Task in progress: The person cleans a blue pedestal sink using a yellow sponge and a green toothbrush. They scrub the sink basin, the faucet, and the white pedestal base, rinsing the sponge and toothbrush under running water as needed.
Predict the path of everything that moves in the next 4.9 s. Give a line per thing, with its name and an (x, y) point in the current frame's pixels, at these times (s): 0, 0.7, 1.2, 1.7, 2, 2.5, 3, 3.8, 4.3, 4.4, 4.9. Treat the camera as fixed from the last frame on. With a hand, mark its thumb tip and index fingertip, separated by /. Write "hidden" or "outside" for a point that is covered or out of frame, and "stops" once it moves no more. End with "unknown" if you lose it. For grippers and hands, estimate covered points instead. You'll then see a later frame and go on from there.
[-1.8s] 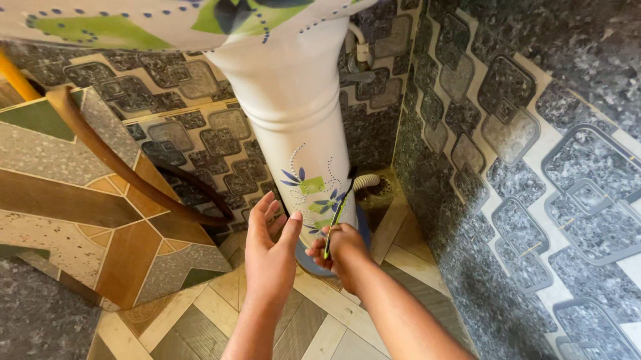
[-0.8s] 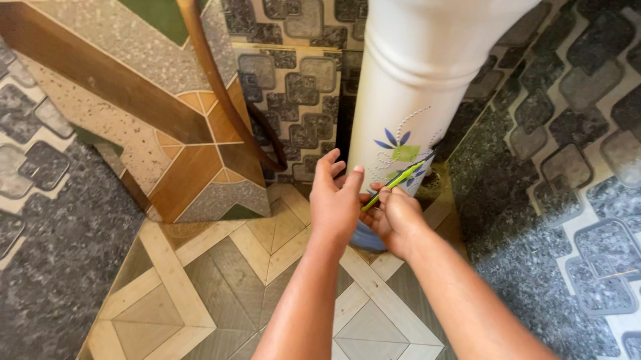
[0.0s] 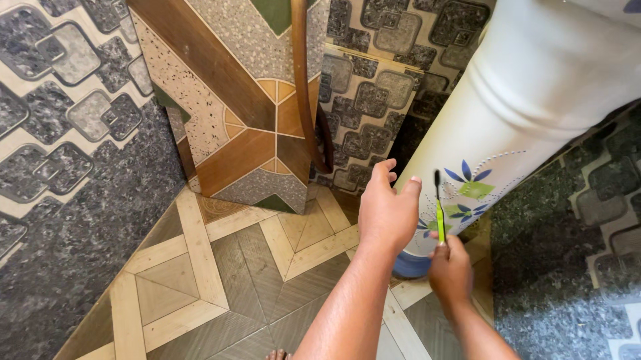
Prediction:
green toothbrush with black head: (440, 212) (448, 208) (460, 195) (462, 206) (463, 204) (463, 198) (467, 196) (469, 202) (461, 207) (453, 223) (454, 219)
left hand: (416, 180)/(390, 161) (407, 172)/(383, 156) (406, 195)/(387, 173) (410, 262)/(394, 233) (416, 260)/(400, 230) (415, 271)/(404, 241) (416, 276)/(406, 246) (406, 245)/(388, 220) (396, 217)/(374, 198) (396, 214)/(373, 194) (397, 204)/(375, 186)
right hand: (441, 246)/(435, 239) (470, 224)/(470, 216) (488, 216)/(486, 209) (493, 225)/(490, 220) (490, 223)/(489, 217) (494, 217)/(492, 211) (501, 213)/(500, 208) (498, 217)/(501, 211) (485, 224)/(490, 220) (478, 231)/(483, 230) (485, 234)/(491, 235)

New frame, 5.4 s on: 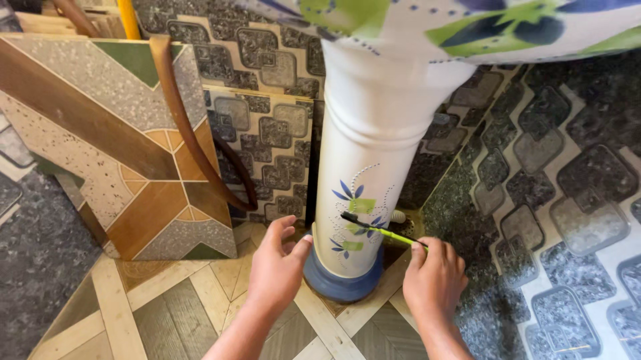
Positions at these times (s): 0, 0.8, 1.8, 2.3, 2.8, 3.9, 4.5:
green toothbrush with black head: (385, 232) (358, 203) (370, 194) (405, 208) (396, 216) (341, 226) (386, 216)
left hand: (309, 238)/(292, 217) (279, 208)/(267, 202) (269, 207)/(272, 214) (295, 217)/(291, 217) (300, 222)/(297, 218) (338, 257)/(341, 251) (318, 231)/(320, 229)
right hand: (413, 246)/(419, 242) (371, 216)/(386, 217) (383, 224)/(388, 235) (429, 240)/(431, 228) (424, 231)/(419, 221) (333, 249)/(325, 248) (371, 244)/(360, 246)

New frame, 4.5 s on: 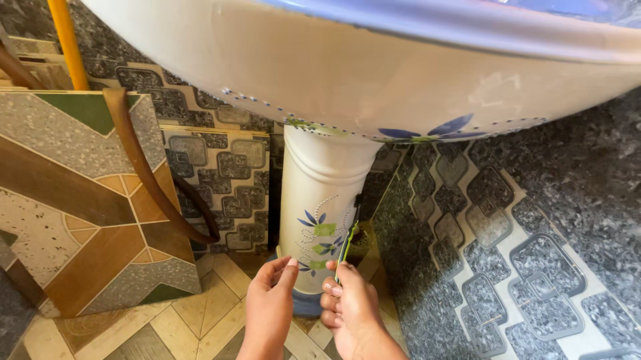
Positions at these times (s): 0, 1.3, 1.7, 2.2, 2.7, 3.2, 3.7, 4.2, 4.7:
green toothbrush with black head: (349, 240) (337, 256) (328, 260) (332, 248) (341, 245) (340, 239) (318, 251) (324, 254) (302, 271)
left hand: (293, 263)/(293, 260) (287, 258)/(286, 253) (285, 250)/(284, 246) (296, 252)/(285, 242) (295, 254)/(286, 246) (301, 254)/(292, 246) (301, 252)/(293, 245) (279, 248)/(271, 241) (267, 245)/(261, 239)
right hand: (339, 266)/(331, 269) (332, 269)/(316, 269) (320, 274)/(311, 270) (319, 258)/(312, 257) (320, 262)/(313, 257) (322, 256)/(315, 257) (294, 268)/(293, 269) (303, 270)/(304, 272) (284, 272)/(279, 276)

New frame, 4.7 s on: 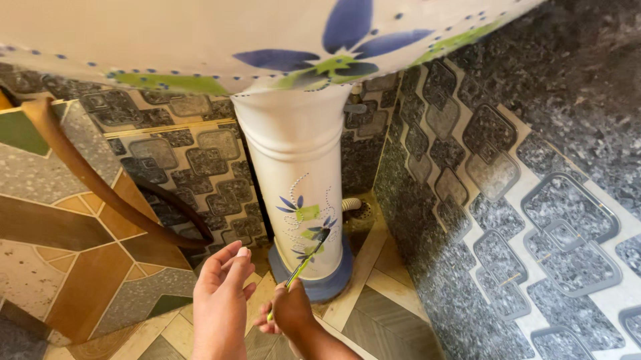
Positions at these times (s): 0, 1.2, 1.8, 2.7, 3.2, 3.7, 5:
green toothbrush with black head: (298, 270) (326, 241) (311, 277) (288, 223) (276, 221) (283, 234) (309, 278)
left hand: (244, 254)/(241, 247) (227, 256)/(231, 252) (225, 254)/(228, 253) (227, 257)/(233, 256) (240, 262)/(241, 259) stops
right hand: (279, 275)/(275, 280) (344, 256)/(350, 250) (321, 283)/(329, 278) (305, 252)/(302, 237) (280, 251)/(280, 228) (293, 257)/(292, 239) (325, 289)/(327, 286)

